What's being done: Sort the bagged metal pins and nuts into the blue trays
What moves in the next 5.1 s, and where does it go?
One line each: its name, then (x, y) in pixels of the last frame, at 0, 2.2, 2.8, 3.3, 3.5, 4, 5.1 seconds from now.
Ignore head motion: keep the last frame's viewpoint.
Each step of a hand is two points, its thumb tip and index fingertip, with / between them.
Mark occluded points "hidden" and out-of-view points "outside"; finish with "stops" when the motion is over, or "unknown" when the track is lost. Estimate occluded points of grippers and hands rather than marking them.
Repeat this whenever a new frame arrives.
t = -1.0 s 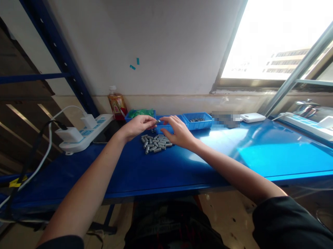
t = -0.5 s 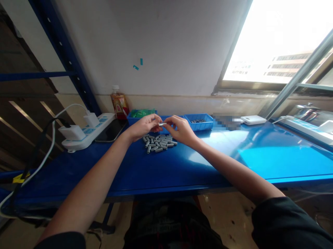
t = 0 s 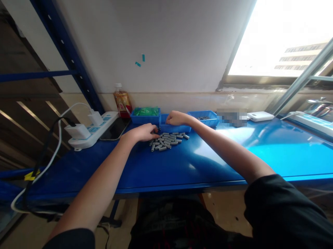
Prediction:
left hand: (160, 137)/(157, 135) (173, 118)/(172, 120) (177, 119)/(173, 123) (177, 122)/(174, 120) (167, 120)/(166, 118) (165, 129)/(164, 127) (162, 131)/(163, 121)
right hand: (168, 124)/(168, 127) (187, 145)/(183, 134) (178, 125)/(176, 123) (175, 122)/(175, 120) (172, 118)/(173, 120) (162, 121)/(170, 128) (158, 123)/(164, 130)

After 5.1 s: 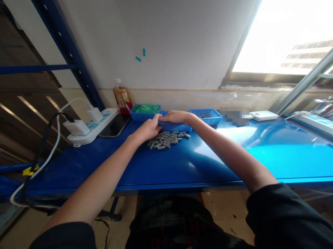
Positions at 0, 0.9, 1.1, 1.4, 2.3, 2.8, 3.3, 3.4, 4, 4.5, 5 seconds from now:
silver metal pin: hidden hidden hidden hidden hidden hidden (158, 122) (168, 120) (175, 121) (180, 111) hidden
left hand: (161, 129)/(163, 118) (161, 127)/(164, 119) (161, 128)/(163, 119) (161, 127)/(163, 118) (161, 129)/(162, 119) (147, 140)/(148, 135) (157, 123)/(157, 122) (169, 119)/(166, 118) (177, 124)/(172, 122) (170, 123)/(171, 123) (168, 117)/(168, 115)
right hand: (157, 121)/(163, 128) (158, 122)/(166, 128) (156, 120)/(165, 127) (160, 117)/(170, 124) (157, 113)/(163, 124) (170, 122)/(173, 118) (180, 125)/(178, 119) (179, 123)/(178, 114) (176, 119)/(175, 122) (179, 113)/(178, 113) (163, 113)/(168, 117)

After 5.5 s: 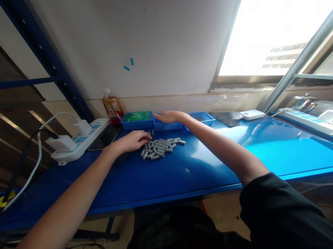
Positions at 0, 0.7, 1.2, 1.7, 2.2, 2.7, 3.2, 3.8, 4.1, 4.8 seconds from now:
silver metal pin: hidden (154, 132) (164, 134) (167, 117) hidden hidden hidden hidden hidden hidden
silver metal pin: hidden hidden hidden hidden hidden hidden hidden (167, 129) (172, 116) hidden
left hand: (149, 140)/(151, 140) (155, 133)/(156, 135) (166, 137)/(163, 132) (159, 134)/(158, 132) (158, 127)/(162, 123) (157, 134)/(156, 132) (155, 139)/(154, 139) (164, 129)/(165, 129) (161, 141)/(161, 140) (157, 140)/(157, 140)
right hand: (151, 115)/(161, 123) (166, 143)/(163, 134) (166, 134)/(166, 138) (168, 119)/(167, 118) (168, 122)/(167, 125) (159, 116)/(166, 123) (169, 145)/(166, 143) (169, 130)/(169, 130) (173, 119)/(174, 117) (164, 122)/(170, 124)

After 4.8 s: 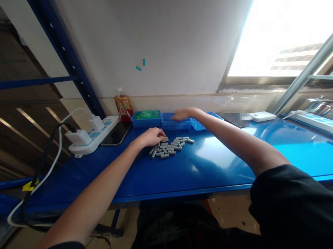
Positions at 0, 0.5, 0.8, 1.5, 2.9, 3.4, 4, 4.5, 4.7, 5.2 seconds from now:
silver metal pin: (165, 139) (171, 126) (172, 129) (180, 111) hidden hidden hidden hidden hidden hidden
silver metal pin: hidden hidden hidden hidden hidden (176, 130) (181, 116) hidden hidden hidden
left hand: (165, 138)/(166, 139) (172, 125)/(171, 131) (174, 126)/(174, 130) (168, 130)/(168, 128) (171, 138)/(169, 139) (178, 130)/(174, 129) (172, 138)/(176, 140) (168, 126)/(169, 124) (168, 127)/(169, 125) (172, 140)/(171, 140)
right hand: (172, 121)/(178, 124) (176, 126)/(174, 122) (176, 129)/(176, 130) (182, 113)/(180, 113) (173, 139)/(171, 135) (176, 131)/(176, 133) (184, 117)/(180, 117) (174, 121)/(172, 123) (172, 123)/(172, 124) (182, 117)/(180, 115)

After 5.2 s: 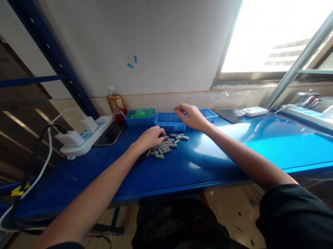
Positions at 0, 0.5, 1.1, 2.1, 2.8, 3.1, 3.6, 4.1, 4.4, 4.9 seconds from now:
silver metal pin: hidden hidden hidden (163, 130) (171, 125) (170, 124) (168, 124) hidden hidden hidden
left hand: (166, 138)/(165, 138) (169, 125)/(170, 133) (172, 135)/(173, 134) (164, 131)/(163, 130) (176, 129)/(172, 124) (171, 122)/(169, 125) (168, 120)/(170, 129) (164, 126)/(166, 122) (160, 123)/(166, 121) (167, 134)/(170, 131)
right hand: (175, 114)/(173, 113) (174, 127)/(170, 127) (177, 121)/(174, 122) (181, 122)/(180, 120) (172, 124)/(173, 128) (172, 128)/(170, 124) (173, 125)/(172, 124) (184, 117)/(181, 117) (178, 115)/(179, 120) (181, 107)/(181, 114)

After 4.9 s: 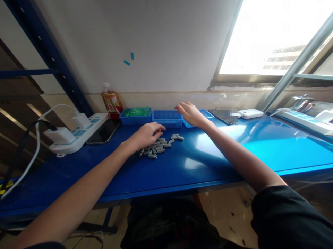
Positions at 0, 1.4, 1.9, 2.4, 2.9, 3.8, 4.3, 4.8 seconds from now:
left hand: (162, 134)/(165, 131) (165, 126)/(165, 130) (159, 124)/(162, 120) (158, 122)/(161, 122) (158, 122)/(161, 122) (158, 126)/(160, 121) (160, 128)/(160, 124) (162, 126)/(160, 121)
right hand: (177, 107)/(176, 114) (167, 128)/(166, 127) (181, 117)/(178, 116) (181, 119)/(173, 117) (164, 119)/(163, 117) (161, 120)/(161, 118) (166, 113)/(165, 116) (162, 115)/(163, 118)

